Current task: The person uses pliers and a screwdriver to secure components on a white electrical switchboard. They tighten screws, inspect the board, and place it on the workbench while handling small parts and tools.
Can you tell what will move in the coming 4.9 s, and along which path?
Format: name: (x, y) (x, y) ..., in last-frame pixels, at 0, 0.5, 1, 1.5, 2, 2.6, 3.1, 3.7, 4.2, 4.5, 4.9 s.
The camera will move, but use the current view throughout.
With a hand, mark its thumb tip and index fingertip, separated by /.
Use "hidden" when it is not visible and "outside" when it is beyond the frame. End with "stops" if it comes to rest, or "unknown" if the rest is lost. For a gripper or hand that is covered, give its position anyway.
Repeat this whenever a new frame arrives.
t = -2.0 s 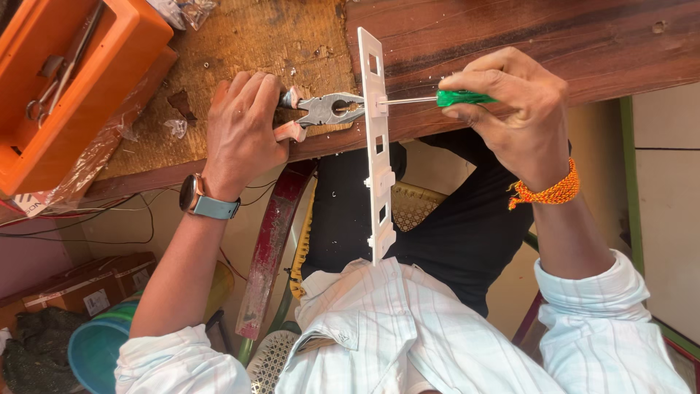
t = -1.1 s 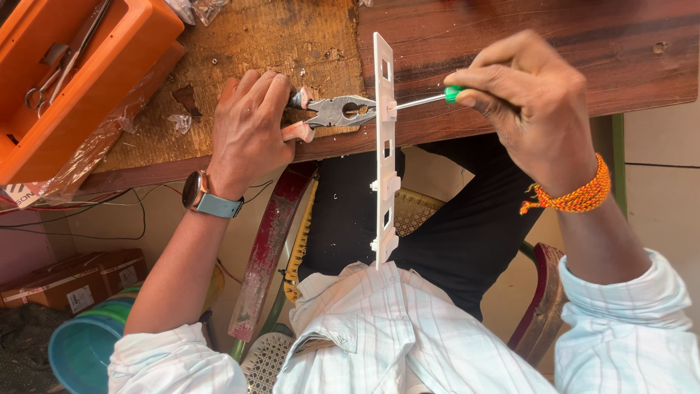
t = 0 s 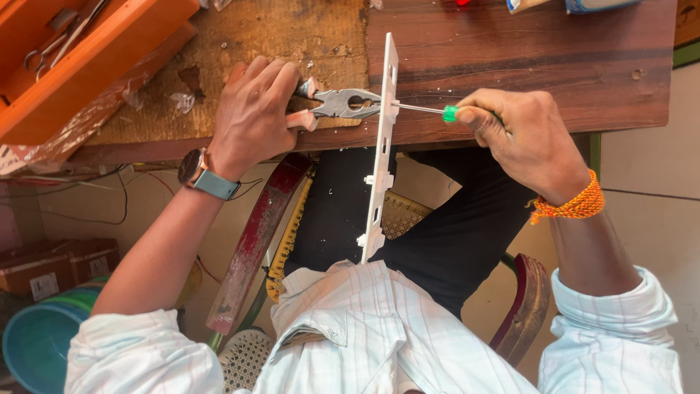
white switchboard plate: (383, 150) (388, 151) (377, 159) outside (457, 17) (429, 31) (431, 14) (419, 10) (434, 37) (426, 41) (429, 30)
combination pliers: (315, 104) (322, 106) (320, 101) (288, 63) (322, 70) (349, 96) (341, 97) (334, 89) (335, 96) (343, 106) (350, 101)
green-handled screwdriver: (450, 114) (475, 149) (408, 164) (608, 44) (526, 33) (452, 24) (453, 41) (455, 38) (488, 100) (466, 105) (473, 95)
left hand: (315, 116)/(290, 90) (304, 111)/(293, 89) (294, 115)/(293, 90) (282, 96)/(276, 51) (311, 105)/(312, 41) (332, 114)/(337, 33) (313, 107)/(326, 44) (324, 106)/(308, 88) (343, 113)/(310, 86) (340, 114)/(315, 92) (320, 105)/(339, 44)
right hand: (459, 116)/(461, 116) (457, 157)/(449, 150) (396, 154)/(375, 159) (580, 32)/(543, 30) (458, 30)/(441, 49) (435, 36)/(410, 42) (438, 26)/(417, 45) (441, 15)/(409, 21) (459, 78)/(459, 42) (412, 145)/(434, 65) (419, 125)/(446, 52)

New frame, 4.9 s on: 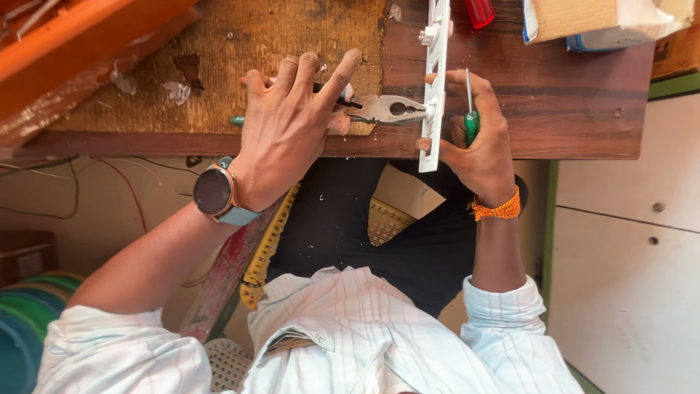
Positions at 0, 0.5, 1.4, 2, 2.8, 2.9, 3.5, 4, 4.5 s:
combination pliers: (352, 109) (353, 104) (358, 101) (361, 96) (355, 94) (354, 95) (356, 97) stops
green-handled screwdriver: (471, 118) (464, 120) (471, 126) (512, 127) (525, 120) (523, 113) (516, 125) (512, 124) (490, 123)
left hand: (319, 109)/(349, 51) (340, 106)/(334, 28) (322, 99)/(324, 83) (361, 114)/(338, 75) (350, 112)/(335, 72) (349, 113)/(335, 74) (341, 104)/(331, 77) (326, 103)/(330, 79) (322, 104)/(333, 79)
right hand: (417, 140)/(450, 73) (407, 144)/(439, 72) (427, 135)/(454, 78) (493, 131)/(509, 115) (495, 121)/(493, 106) (501, 118)/(486, 104) (498, 124)/(491, 118) (486, 126)/(489, 109) (483, 130)/(468, 110)

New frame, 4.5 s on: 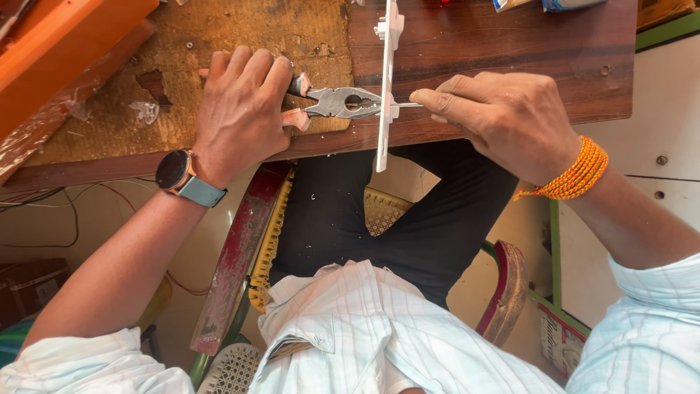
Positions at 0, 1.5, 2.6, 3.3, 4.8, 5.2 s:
white switchboard plate: (389, 44) (386, 46) (386, 46) (385, 48) (405, 59) (397, 72)
combination pliers: (310, 102) (307, 101) (307, 102) (308, 101) (271, 34) (246, 67)
green-handled screwdriver: (443, 105) (435, 103) (438, 107) (434, 101) outside outside
left hand: (276, 110)/(280, 83) (301, 108)/(275, 84) (290, 107)/(276, 86) (298, 109)/(275, 88) (295, 113)/(319, 55) (400, 148)/(451, 128)
right hand: (437, 113)/(419, 95) (432, 115)/(423, 96) (429, 119)/(424, 101) (435, 104)/(421, 92) (420, 191)/(414, 188) (414, 197)/(404, 190)

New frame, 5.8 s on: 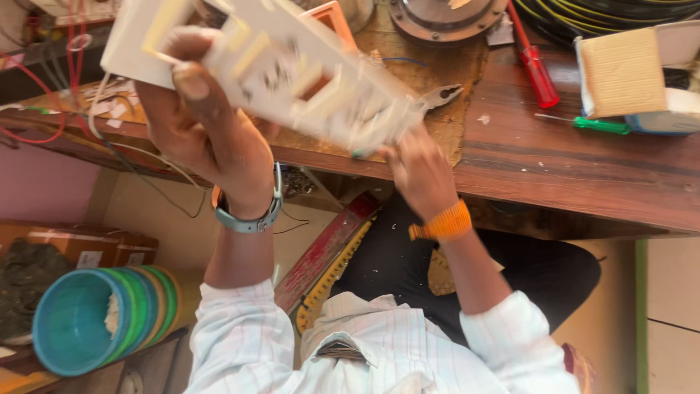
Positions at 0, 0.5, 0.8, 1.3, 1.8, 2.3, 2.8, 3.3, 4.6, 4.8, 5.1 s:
white switchboard plate: (273, 71) (308, 142) (355, 174) (533, 300) (610, 356) (632, 383) outside (618, 385) (616, 368) (616, 357) (610, 360)
combination pliers: (424, 107) (406, 132) (414, 140) (611, 307) hidden hidden hidden hidden hidden hidden hidden
left hand: (194, 93)/(207, 55) (244, 113)/(269, 102) (306, 131)/(314, 104) (505, 226)/(511, 234) (597, 291)/(599, 310) (619, 330)/(593, 352) (636, 352)/(608, 368) (625, 321)/(616, 348) (623, 314)/(623, 330) (636, 301)/(663, 344) (619, 285)/(659, 329)
right hand: (392, 151)/(389, 129) (405, 181)/(422, 148) (416, 180)/(432, 125) (562, 317)/(570, 291) (595, 348)/(581, 336) (621, 364)/(583, 352) (633, 384)/(596, 368) (619, 373)/(588, 358) (598, 364)/(578, 350) (590, 362)/(570, 347) (593, 364)/(572, 349)

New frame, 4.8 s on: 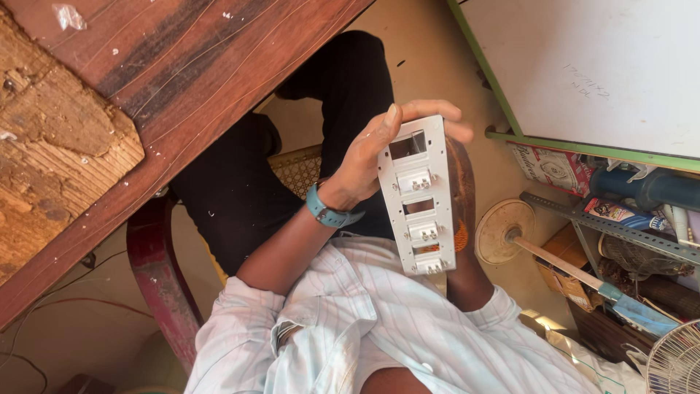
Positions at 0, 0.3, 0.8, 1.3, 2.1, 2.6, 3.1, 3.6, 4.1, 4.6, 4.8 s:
white switchboard plate: (418, 198) (416, 211) (423, 177) (382, 211) (347, 214) (383, 180) (373, 185) (381, 178) (386, 185) (390, 181) (381, 184)
combination pliers: hidden hidden hidden hidden (411, 168) (395, 168) (387, 173) (392, 170) (396, 180) (398, 175) (389, 175)
left hand: (390, 108)/(446, 108) (366, 100)/(431, 107) (352, 84)/(411, 65) (353, 88)/(404, 122) (329, 135)/(364, 123) (294, 88)/(340, 61) (298, 89)/(332, 90) (308, 114)/(358, 70) (320, 126)/(353, 58) (317, 121)/(349, 54) (308, 130)/(337, 57)
right hand: (419, 165)/(401, 159) (423, 163)/(404, 157) (400, 172)/(383, 164) (398, 197)/(380, 188) (397, 188)/(399, 184) (412, 190)/(377, 173) (395, 210)/(371, 187) (392, 205)/(375, 176) (386, 197)/(374, 165) (388, 200)/(379, 168) (388, 196)/(381, 162)

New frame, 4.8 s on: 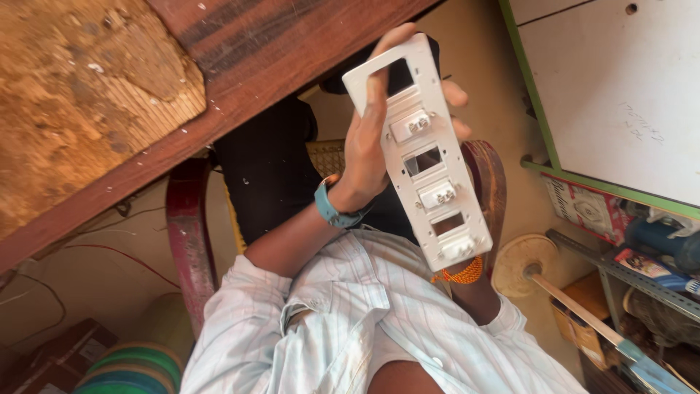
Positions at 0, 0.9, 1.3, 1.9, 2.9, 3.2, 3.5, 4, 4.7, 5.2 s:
white switchboard plate: (423, 156) (363, 150) (348, 150) (340, 155) (353, 184) (329, 152) (328, 149) (350, 189) (339, 213) (336, 147)
combination pliers: (427, 162) (372, 148) (366, 150) hidden (377, 150) (353, 146) (351, 145) hidden hidden (355, 144)
left hand: (369, 89)/(405, 33) (266, 82)/outside (246, 82)/(294, 4) (250, 73)/(320, 19) (291, 137)/(337, 180) (287, 150)/(299, 186) (291, 151)/(302, 184) (294, 147)/(332, 173) (271, 125)/(378, 157) (247, 100)/(336, 59)
right hand: (422, 181)/(420, 150) (363, 186)/(366, 151) (355, 182)/(359, 147) (344, 188)/(348, 155) (344, 206)/(349, 176) (338, 192)/(344, 161) (335, 187)/(342, 157) (340, 191)/(344, 161) (366, 194)/(359, 159) (354, 189)/(344, 158)

